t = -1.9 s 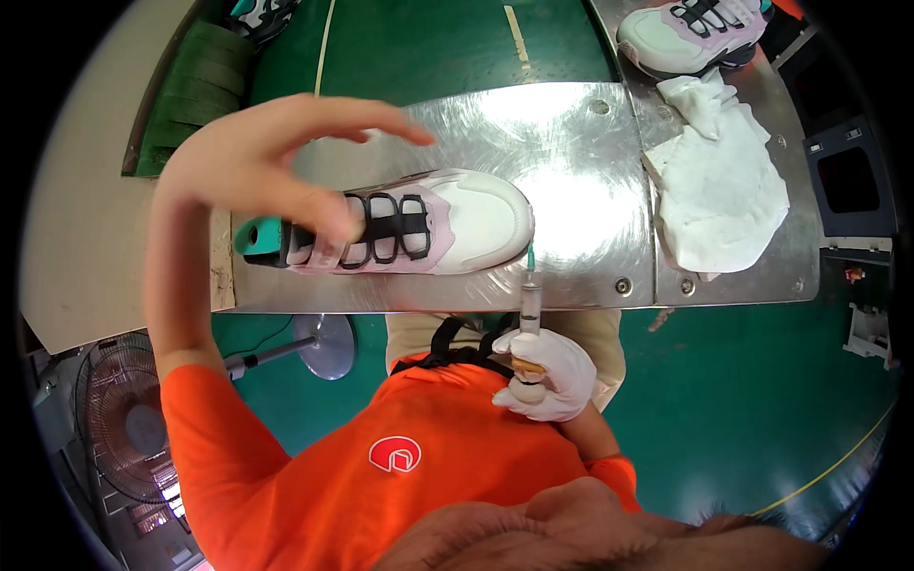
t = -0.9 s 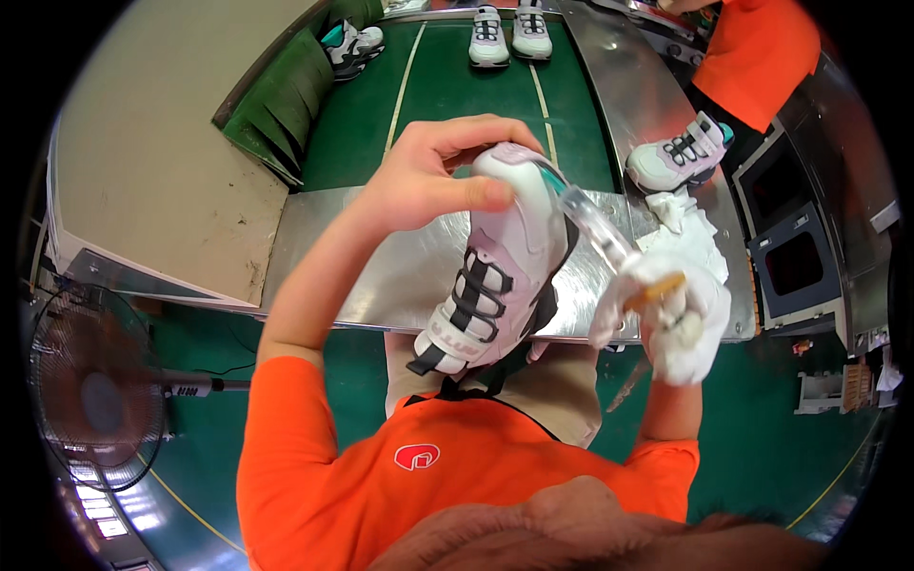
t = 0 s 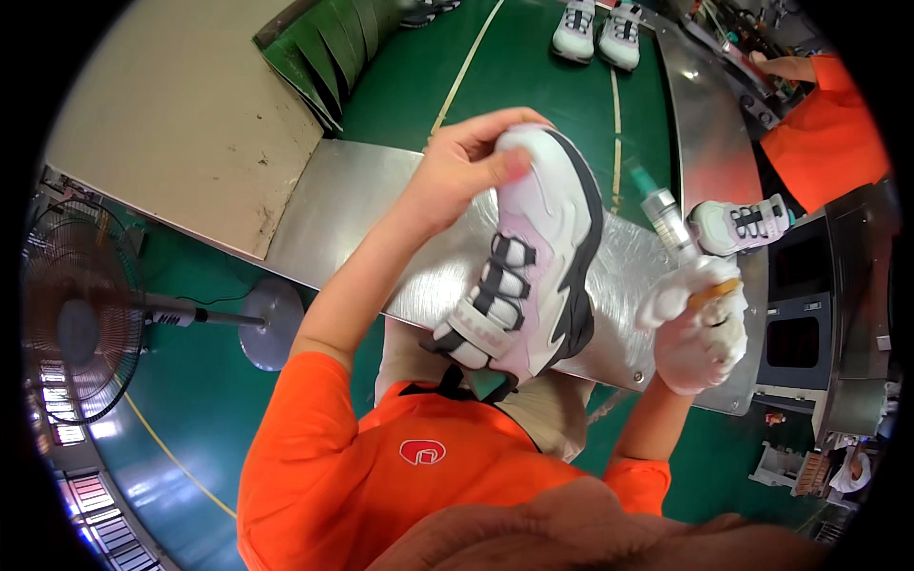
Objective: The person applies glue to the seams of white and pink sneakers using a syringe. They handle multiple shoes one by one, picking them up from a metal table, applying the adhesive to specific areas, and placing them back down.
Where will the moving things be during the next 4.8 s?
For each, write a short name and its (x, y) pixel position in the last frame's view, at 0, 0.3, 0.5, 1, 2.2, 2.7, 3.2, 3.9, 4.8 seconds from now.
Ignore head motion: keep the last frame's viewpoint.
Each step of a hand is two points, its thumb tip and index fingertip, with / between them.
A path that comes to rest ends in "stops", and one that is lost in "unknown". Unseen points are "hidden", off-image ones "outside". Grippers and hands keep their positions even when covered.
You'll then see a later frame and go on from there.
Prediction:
white and pink sneaker: (526, 260) (569, 356) (574, 389) (593, 319) (472, 41) (536, 23) (597, 30) hidden hidden
white and pink sneaker: (738, 226) (738, 226) (738, 226) (738, 226) (738, 226) (738, 226) (738, 226) (745, 206) (516, 317)
glue syringe with green tip: (674, 236) (722, 63) (643, 64) (830, 229) (691, 353) (691, 356) (691, 358) (688, 334) (718, 360)
left hand: (532, 160)/(546, 126) (637, 306)/(676, 213) (631, 350)/(670, 276) (635, 247)/(672, 211) (412, 45)/(415, 54) (510, 38)/(500, 48) (692, 141)/(694, 138) (716, 149)/(739, 151) (463, 339)/(483, 335)
right hand: (718, 347)/(697, 254) (669, 185)/(704, 103) (605, 188)/(622, 95) (776, 253)/(816, 212) (633, 354)/(670, 342) (632, 354)/(665, 345) (628, 365)/(666, 360) (652, 336)/(679, 328) (693, 375)/(711, 351)

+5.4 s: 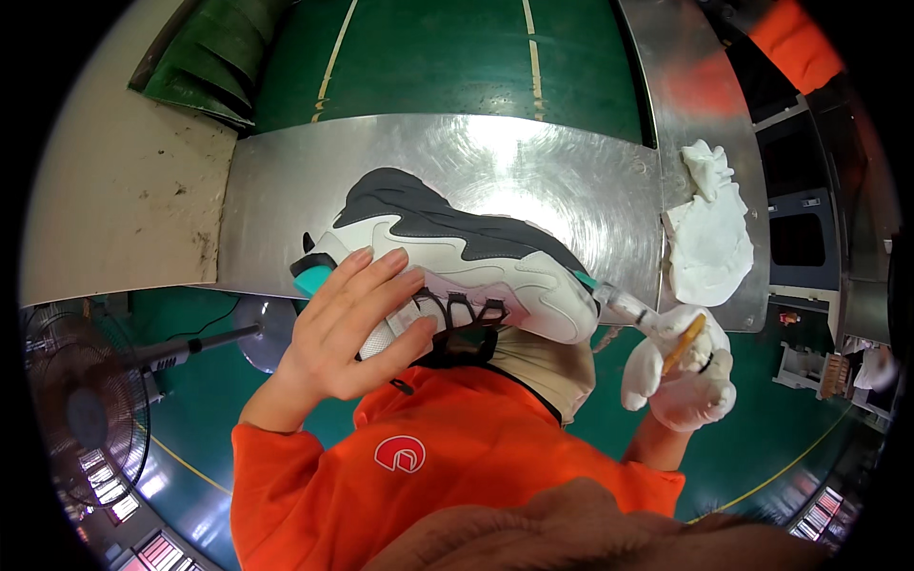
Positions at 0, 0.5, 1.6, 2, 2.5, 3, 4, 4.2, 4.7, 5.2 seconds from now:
white and pink sneaker: (454, 268) (454, 273) (458, 293) (460, 291) (460, 291) (480, 263) (543, 220) (474, 223) (527, 266) (457, 209)
glue syringe with green tip: (640, 314) (626, 300) (643, 335) (642, 342) (637, 353) (609, 330) (568, 316) (571, 311) (700, 292) (554, 137)
left hand: (416, 328)/(428, 318) (414, 329)/(428, 319) (420, 350)/(439, 342) (422, 351)/(440, 343) (436, 357)/(437, 339) (421, 322)/(459, 279) (525, 227)/(531, 167) (574, 229)/(569, 203) (588, 186)/(604, 109) (372, 88)/(399, 61)
right hand: (724, 404)/(661, 323) (699, 370)/(638, 302) (697, 410)/(657, 344) (689, 418)/(661, 389) (662, 441)/(644, 367) (563, 425)/(601, 356) (534, 396)/(555, 346) (537, 395)/(558, 337) (693, 462)/(718, 347) (639, 249)/(577, 150)

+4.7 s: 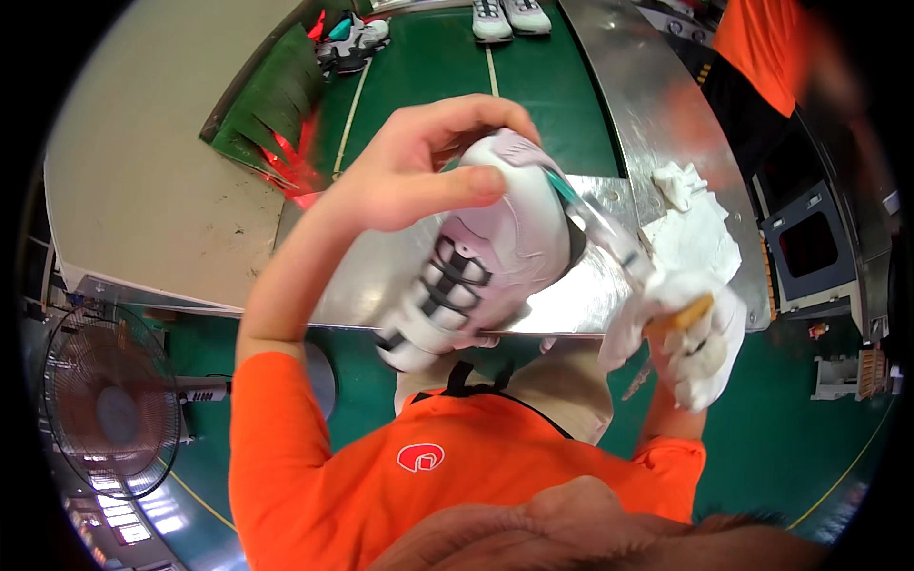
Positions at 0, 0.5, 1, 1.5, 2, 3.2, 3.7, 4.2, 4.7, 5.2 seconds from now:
white and pink sneaker: (486, 250) (455, 240) (462, 246) (468, 246) (462, 243) (464, 240) (464, 245) (461, 242) (472, 240) (461, 274)
glue syringe with green tip: (620, 247) (506, 171) (536, 208) (579, 195) (512, 105) (612, 120) (544, 81) (538, 105) (532, 125) (542, 171)
left hand: (509, 187)/(532, 144) (389, 155)/(408, 136) (385, 156)/(405, 149) (383, 159)/(403, 151) (385, 159)/(404, 150) (384, 162)/(402, 151) (386, 159)/(409, 144) (390, 156)/(415, 143) (396, 162)/(417, 151) (377, 220)/(388, 209)
right hand: (668, 409)/(650, 288) (564, 227)/(530, 180) (601, 240)/(563, 216) (625, 251)/(601, 205) (498, 168)/(522, 102) (572, 178)/(604, 123) (514, 163)/(524, 94) (489, 167)/(529, 114) (498, 187)/(529, 133) (509, 210)/(536, 170)

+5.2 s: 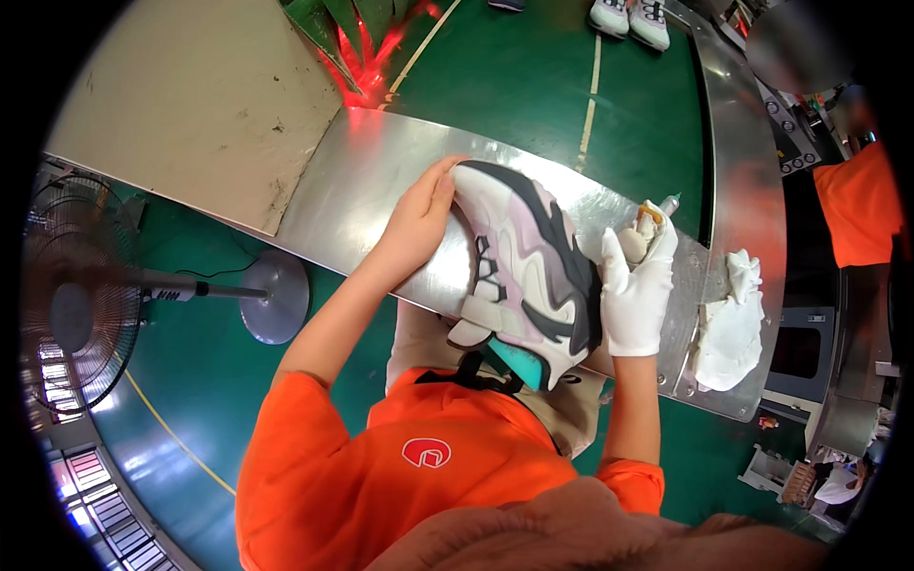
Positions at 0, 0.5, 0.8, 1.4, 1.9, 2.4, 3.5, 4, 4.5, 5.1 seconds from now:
white and pink sneaker: (524, 271) (525, 292) (528, 291) (538, 280) (539, 274) (530, 263) (557, 259) (581, 263) (587, 266) (573, 260)
glue syringe with green tip: (658, 214) (661, 221) (662, 220) (657, 205) (655, 200) (652, 198) (704, 329) (696, 238) (691, 214) (690, 231)
left hand: (452, 175)/(464, 165) (533, 251)/(555, 200) (545, 239)/(546, 206) (553, 206)/(558, 194) (549, 170)/(558, 166) (470, 206)/(482, 159) (548, 120)/(558, 122) (608, 156)/(603, 133) (631, 181)/(623, 147) (598, 149)/(591, 130)
right hand: (611, 235)/(650, 207) (614, 238)/(653, 214) (617, 235)/(657, 213) (626, 213)/(656, 200) (628, 208)/(658, 194) (624, 208)/(654, 195) (710, 374)/(706, 349) (766, 392)/(733, 354) (771, 368)/(728, 308) (757, 327)/(707, 263)

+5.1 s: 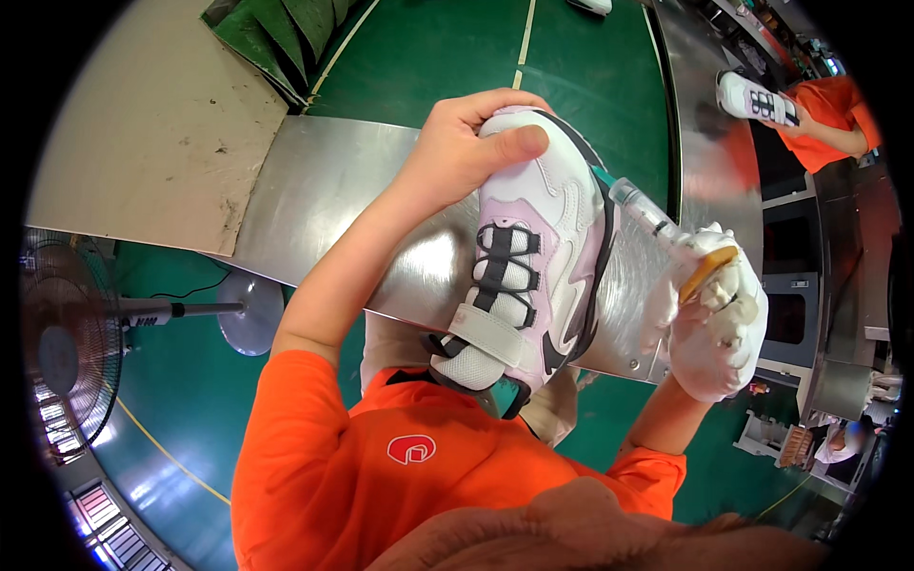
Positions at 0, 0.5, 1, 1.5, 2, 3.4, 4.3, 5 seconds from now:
white and pink sneaker: (531, 257) (519, 250) (515, 253) (513, 254) (511, 253) (506, 249) (518, 246) (510, 251)
glue syringe with green tip: (654, 221) (629, 229) (621, 247) (621, 266) (620, 284) (711, 290) (618, 175) (706, 209)
left hand: (549, 139)/(545, 117) (501, 107)/(508, 109) (488, 101)/(497, 107) (485, 100)/(494, 109) (481, 96)/(494, 113) (479, 101)/(503, 112) (501, 110)/(507, 123) (487, 106)/(500, 113)
right hand: (731, 324)/(675, 252) (692, 317)/(651, 243) (671, 341)/(637, 267) (675, 359)/(636, 279) (672, 367)/(631, 300) (663, 337)/(700, 299) (608, 245)/(580, 197) (655, 255)/(661, 228)

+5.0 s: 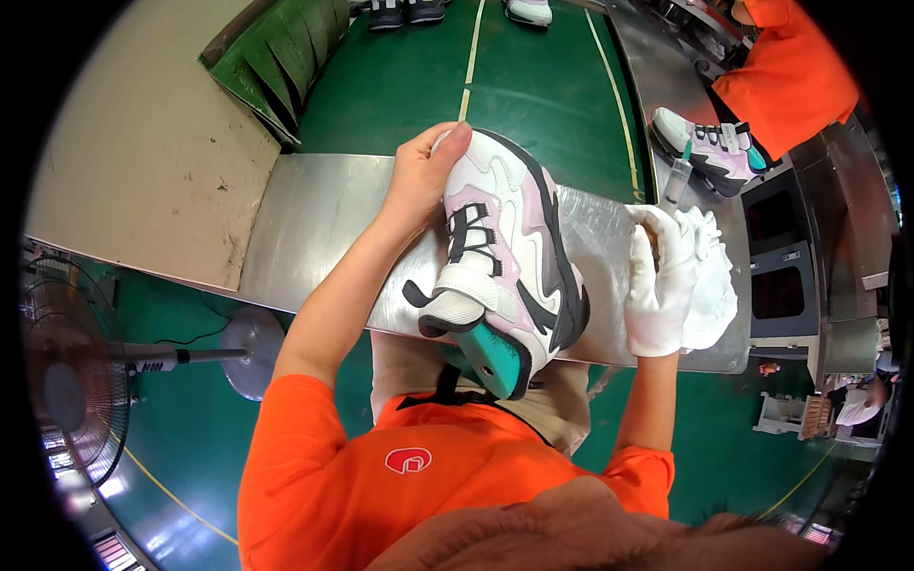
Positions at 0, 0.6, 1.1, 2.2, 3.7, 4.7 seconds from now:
glue syringe with green tip: (676, 186) (621, 144) (720, 268) (687, 283) (688, 282) (686, 290)
left hand: (466, 127)/(478, 133) (471, 127)/(480, 133) (470, 123)/(488, 129) (482, 215)/(496, 171) (467, 221)/(472, 176) (499, 150)/(503, 149)
right hand: (637, 238)/(637, 211) (568, 232)/(590, 157) (654, 310)/(698, 271) (639, 302)/(665, 281) stops

